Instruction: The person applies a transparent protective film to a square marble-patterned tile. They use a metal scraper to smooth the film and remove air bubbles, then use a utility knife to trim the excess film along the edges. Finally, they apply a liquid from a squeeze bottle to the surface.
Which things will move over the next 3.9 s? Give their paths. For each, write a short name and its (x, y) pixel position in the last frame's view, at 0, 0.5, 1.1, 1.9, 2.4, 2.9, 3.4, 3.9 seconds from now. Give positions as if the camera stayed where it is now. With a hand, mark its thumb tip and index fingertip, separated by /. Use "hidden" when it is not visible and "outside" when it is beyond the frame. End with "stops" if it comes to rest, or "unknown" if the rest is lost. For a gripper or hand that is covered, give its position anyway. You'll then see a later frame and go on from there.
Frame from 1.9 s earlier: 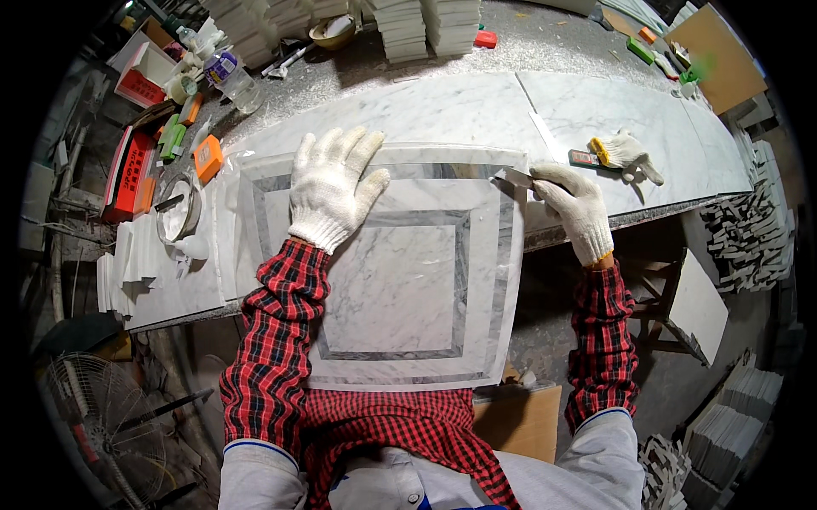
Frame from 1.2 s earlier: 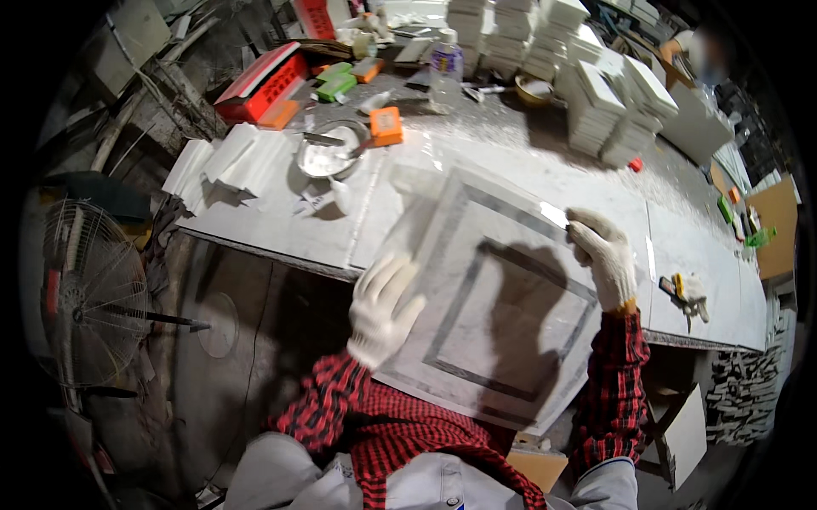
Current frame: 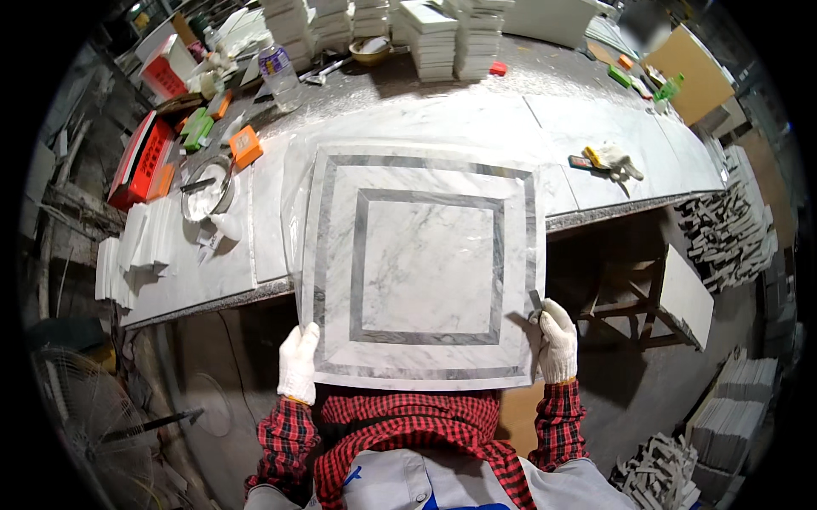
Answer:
square marble tile with grey borders: (428, 265) (450, 234) (423, 222) (401, 202) (396, 210) (394, 198) stops
flat metal scraper blade: (536, 303) (557, 274) (531, 277) (499, 233) (452, 276) (500, 250) (469, 289) (515, 284)
left hand: (312, 325)/(323, 326) (291, 284)/(303, 279) (308, 295)/(321, 292) (412, 327)/(418, 319) (343, 326)/(354, 317) (289, 312)/(312, 304) (308, 318)/(334, 313) (453, 292)/(474, 291)
right hand: (543, 313)/(538, 301) (564, 291)/(562, 279) (535, 299)/(535, 286) (510, 253)/(506, 242) (465, 297)/(463, 283) (511, 273)/(511, 260) (488, 306)/(485, 293) (534, 296)/(532, 276)

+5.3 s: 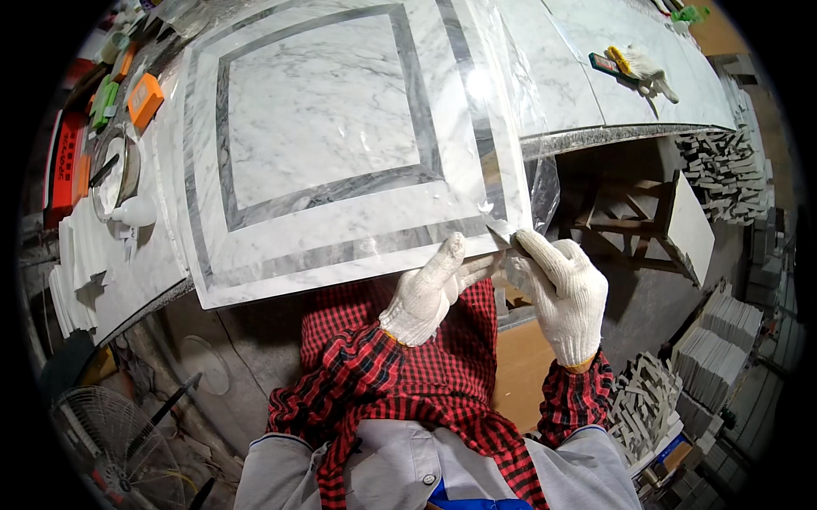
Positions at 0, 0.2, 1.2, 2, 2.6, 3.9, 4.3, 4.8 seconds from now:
flat metal scraper blade: (500, 229) (497, 218) (496, 223) (538, 227) (548, 226) (544, 229) (519, 225) (502, 208)
left hand: (453, 233)/(483, 223) (454, 234)/(483, 223) (453, 231)/(485, 223) (460, 333)/(473, 277) (502, 308)/(522, 248) (501, 324)/(519, 266) unknown
right hand: (520, 261)/(523, 231) (515, 249)/(518, 218) (513, 255)/(517, 225) (543, 256)/(557, 232) (554, 254)/(568, 229) (551, 258)/(564, 232) (533, 251)/(540, 223) (526, 227)/(520, 201)

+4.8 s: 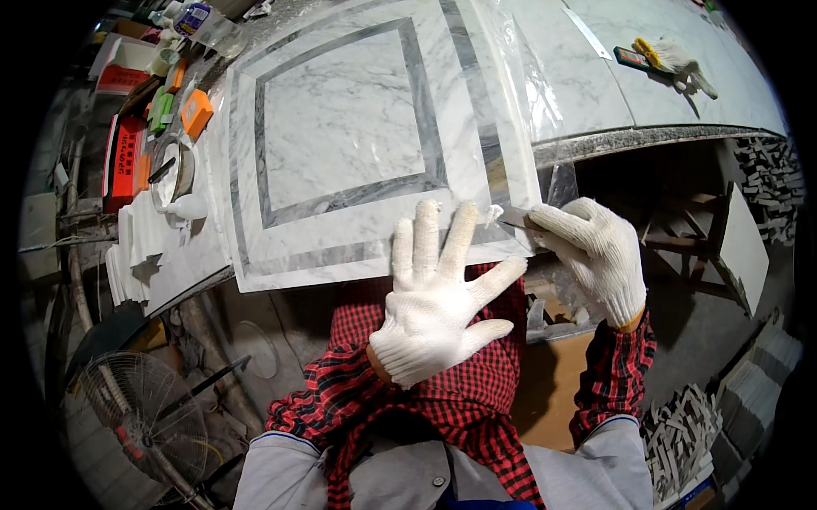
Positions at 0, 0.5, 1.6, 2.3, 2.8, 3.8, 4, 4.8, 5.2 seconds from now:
flat metal scraper blade: (517, 217) (511, 209) (557, 229) (584, 179) (544, 59) stops
small translucent squeeze bottle: (189, 208) (189, 208) (189, 208) (179, 215) (389, 278) (463, 266) stops
left hand: (503, 327)/(516, 265) (507, 329)/(518, 263) (235, 285)/(207, 276) (185, 202)/(179, 211) (393, 278)/(388, 259) (450, 273)/(434, 277) (451, 273)/(435, 275) (453, 270)/(437, 276) (450, 265)/(436, 275)
right hand: (542, 238)/(535, 210) (543, 228)/(533, 198) (572, 258)/(574, 232) (598, 212)/(600, 185) (562, 84)/(566, 62) (553, 87)/(568, 63) stops

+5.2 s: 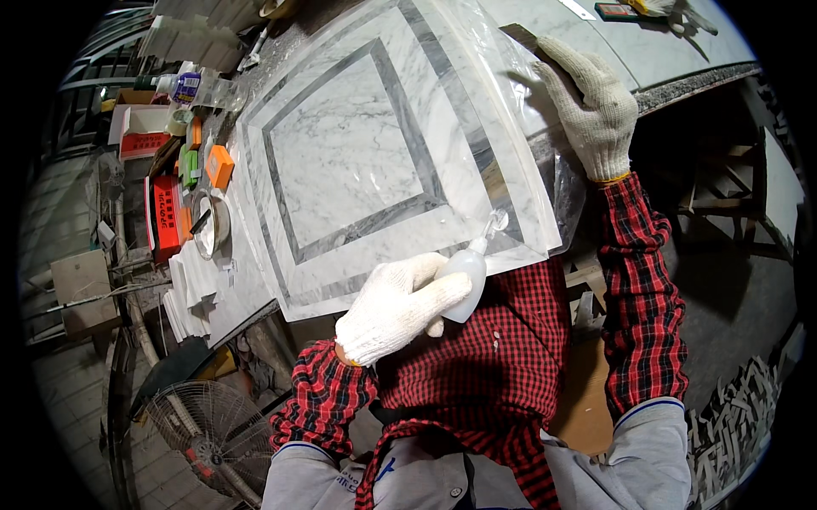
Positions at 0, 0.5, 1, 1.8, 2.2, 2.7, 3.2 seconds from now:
flat metal scraper blade: (520, 36) (523, 36) (547, 35) (536, 36) (537, 27) (219, 221) (220, 229)
small translucent squeeze bottle: (463, 280) (364, 275) (234, 283) stops
left hand: (463, 279)/(459, 287) (358, 269)/(367, 250) (243, 278)/(241, 274) (272, 307)/(248, 313) (285, 301)/(269, 291) (304, 295)/(281, 289) (316, 293)/(294, 288)
right hand: (538, 73)/(545, 40) (544, 67)/(547, 37) (564, 60)/(568, 36) (557, 60)/(556, 36) (546, 39)/(540, 21) (222, 219)/(223, 209) (217, 228)/(222, 217)

